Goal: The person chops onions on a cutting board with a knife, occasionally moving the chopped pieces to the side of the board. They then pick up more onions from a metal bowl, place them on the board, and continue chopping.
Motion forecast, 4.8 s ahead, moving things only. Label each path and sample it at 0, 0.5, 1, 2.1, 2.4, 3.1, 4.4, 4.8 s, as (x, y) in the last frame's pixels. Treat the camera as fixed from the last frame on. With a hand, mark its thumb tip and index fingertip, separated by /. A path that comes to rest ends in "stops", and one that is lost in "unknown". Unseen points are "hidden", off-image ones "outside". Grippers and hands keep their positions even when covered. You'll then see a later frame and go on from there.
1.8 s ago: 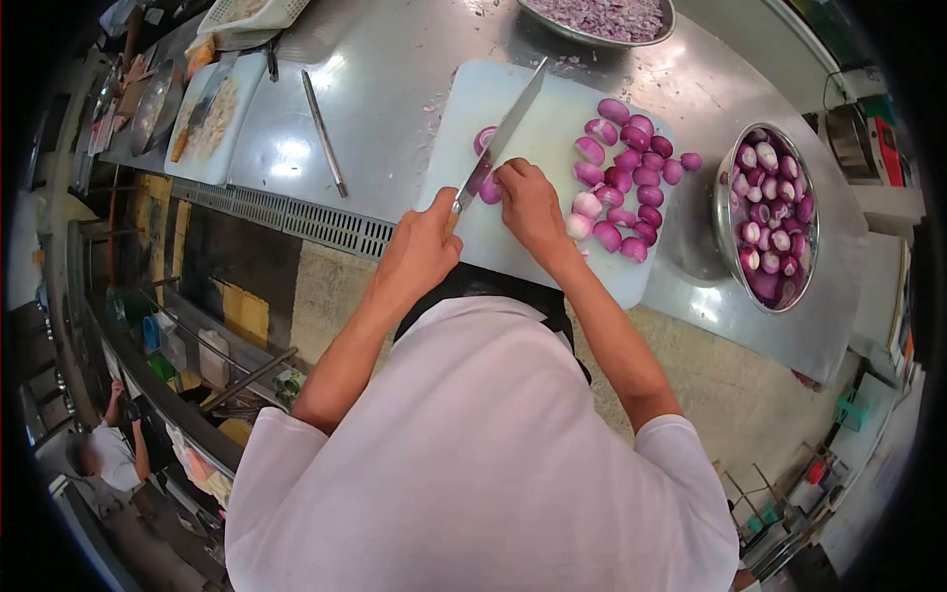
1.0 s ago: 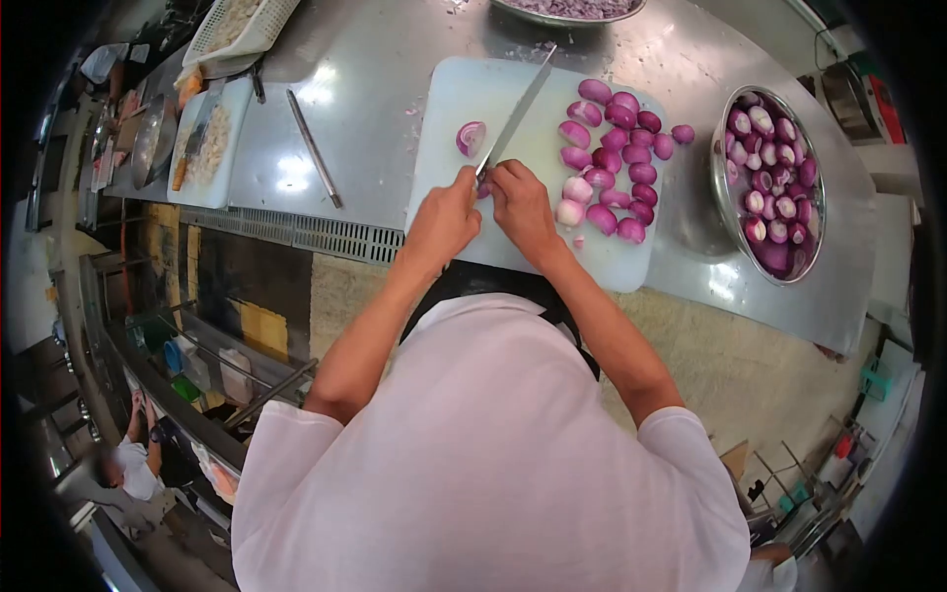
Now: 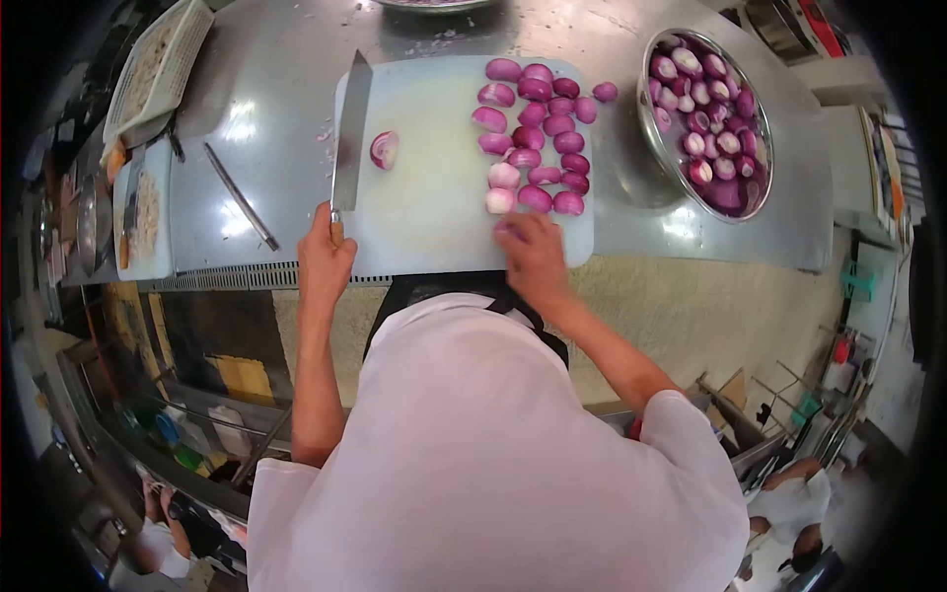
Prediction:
kitchen knife with wooden handle: (349, 148) (349, 152) (372, 165) (405, 143) (409, 136) (346, 157) (367, 182) (378, 170)
purple onion half: (507, 232) (536, 226) stops
purple onion half: (385, 149) (382, 149) (402, 190) (404, 192) (405, 193) (400, 182) (400, 135) (405, 138)
left hand: (345, 237)/(338, 203) (346, 238)/(337, 206) (358, 254)/(350, 216) (384, 242)/(377, 210) (388, 231)/(381, 198) (347, 234)/(333, 220) (368, 237)/(363, 239) (369, 224)/(361, 215)
right hand: (514, 249)/(498, 232) (378, 161)/(375, 136) (405, 190)/(396, 175) (412, 183)/(410, 184) (413, 184)/(410, 184) (400, 179)/(394, 165) (405, 137)/(395, 133) (407, 134)/(397, 129)

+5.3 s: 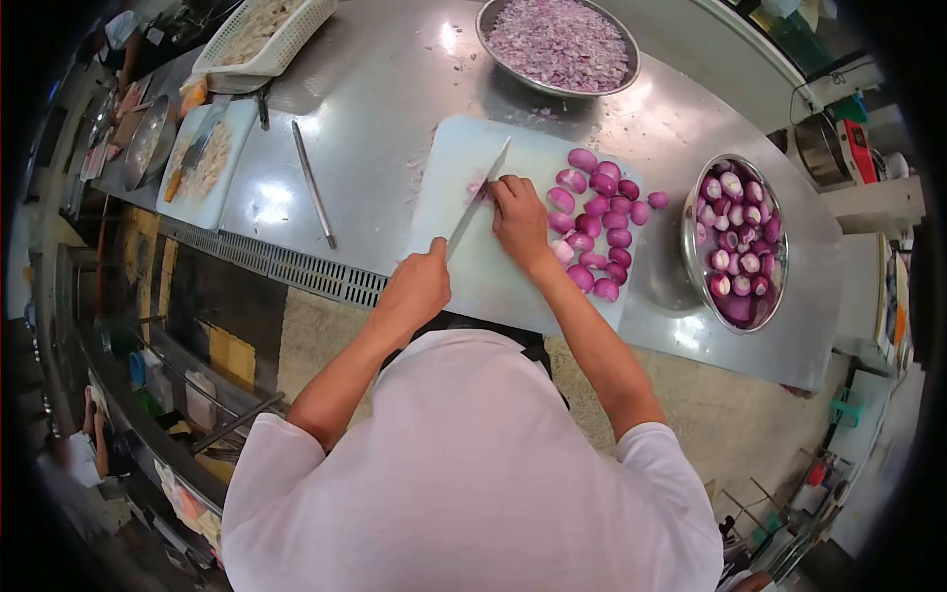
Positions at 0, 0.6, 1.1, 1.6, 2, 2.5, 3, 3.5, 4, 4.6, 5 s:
kitchen knife with wooden handle: (472, 206) (479, 208) (484, 206) (489, 211) (490, 215) (477, 208) (485, 213) (471, 215) (473, 226) (483, 227) (491, 225)
purple onion half: (487, 191) (496, 194) (499, 197) (504, 200) (505, 202) (495, 201) (500, 203) (496, 200) (500, 197) (508, 204) hidden
right hand: (500, 198)/(496, 189) (503, 197)/(499, 187) (507, 201)/(504, 192) (510, 202)/(508, 196) (512, 206)/(510, 199) (509, 199)/(506, 195) (514, 200)/(508, 194) (515, 210)/(507, 199) (512, 214)/(507, 202) (514, 207)/(511, 204) (550, 201)/(546, 194)

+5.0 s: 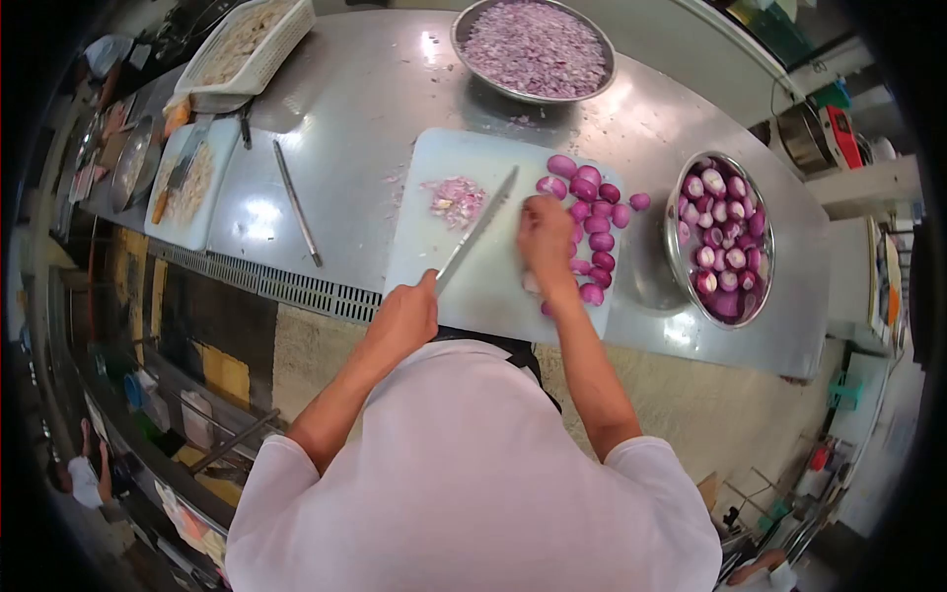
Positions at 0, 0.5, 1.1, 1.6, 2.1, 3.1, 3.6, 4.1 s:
kitchen knife with wooden handle: (472, 237) (455, 219) (451, 228) (456, 226) (461, 231) (468, 233) (471, 232) (463, 223)
purple onion half: (531, 212) (486, 209) (482, 208) (481, 206) (486, 212) stops
left hand: (431, 297)/(431, 280) (420, 274)/(416, 263) (428, 286)/(422, 270) (426, 283)/(421, 270) (430, 283)/(424, 271) (417, 292)/(421, 275) (420, 289)/(426, 270) (419, 285)/(421, 267)
right hand: (530, 210)/(526, 203) (497, 210)/(490, 197) (488, 210)/(480, 197) (487, 208)/(482, 199) (489, 211)/(486, 200) (500, 216)/(497, 209) stops

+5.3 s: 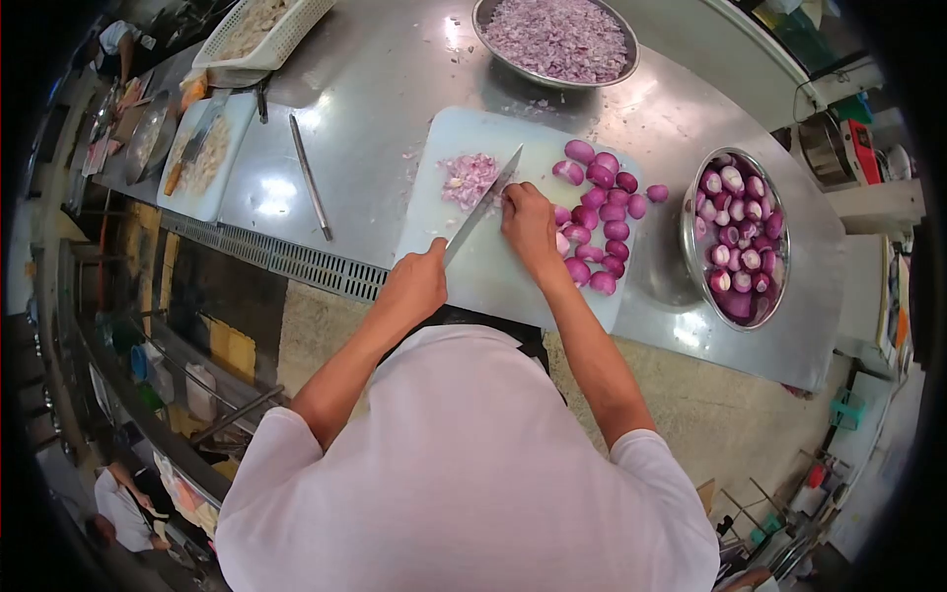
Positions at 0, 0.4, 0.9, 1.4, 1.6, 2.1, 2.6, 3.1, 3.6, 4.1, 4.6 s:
kitchen knife with wooden handle: (478, 213) (485, 217) (490, 217) (485, 223) (464, 210) (479, 212) (485, 209) (494, 210) (498, 216) (499, 219) (494, 213)
purple onion half: (561, 215) (561, 215) (557, 213) (552, 211) (525, 202) (509, 196) (510, 199) (513, 200) stops
right hand: (512, 198)/(508, 192) (515, 199)/(511, 193) (531, 205)/(527, 198) (556, 212)/(556, 197) (532, 203)/(531, 191) (520, 193)/(512, 185) (520, 195)/(516, 188) (523, 195)/(521, 190) (527, 203)/(524, 195) (529, 204)/(529, 199) (529, 196)/(526, 191)

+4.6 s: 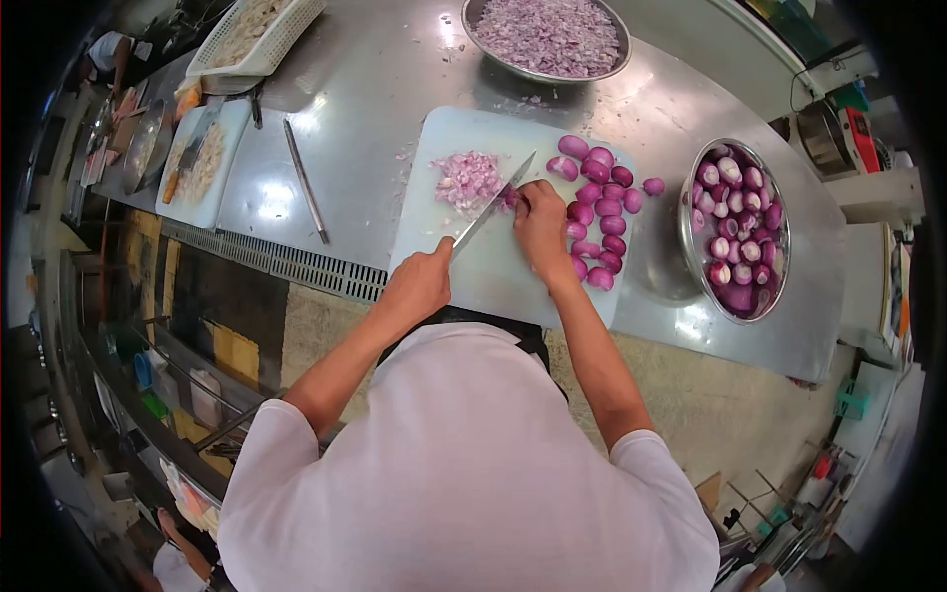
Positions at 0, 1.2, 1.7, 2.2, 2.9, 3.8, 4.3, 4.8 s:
kitchen knife with wooden handle: (487, 212) (482, 217) (473, 211) (501, 213) (487, 216) (497, 248) (470, 248) (466, 210)
pale pink-white onion half: (537, 263) (537, 263) (537, 263) (537, 263) (537, 263) (541, 261) (525, 263) (487, 213)
left hand: (438, 266)/(441, 250) (439, 270)/(443, 246) (435, 268)/(437, 248) (460, 266)/(463, 247) (448, 272)/(448, 246) (449, 289)/(451, 271) (425, 283)/(425, 269) (435, 261)/(435, 239)
right hand: (523, 194)/(520, 189) (527, 199)/(520, 193) (524, 220)/(519, 205) (519, 215)/(517, 211) (562, 251)/(557, 240) (553, 271)/(553, 252) (535, 272)/(532, 258) (501, 215)/(495, 202)

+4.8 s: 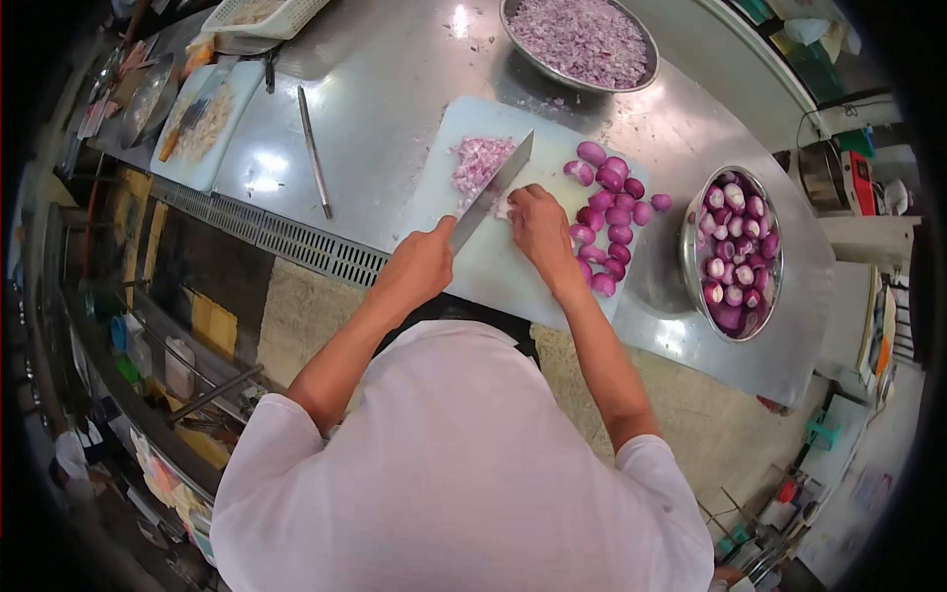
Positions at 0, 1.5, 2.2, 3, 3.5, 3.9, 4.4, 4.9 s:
kitchen knife with wooden handle: (485, 201) (520, 181) (515, 191) (523, 187) (509, 184) (517, 185) (527, 185) (519, 181)
left hand: (448, 249)/(449, 226) (486, 227)/(486, 204) (463, 243)/(472, 222) (478, 239)/(478, 225) (467, 233)/(467, 217) (477, 237)/(478, 224) (490, 232)/(491, 218) (478, 231)/(478, 214)

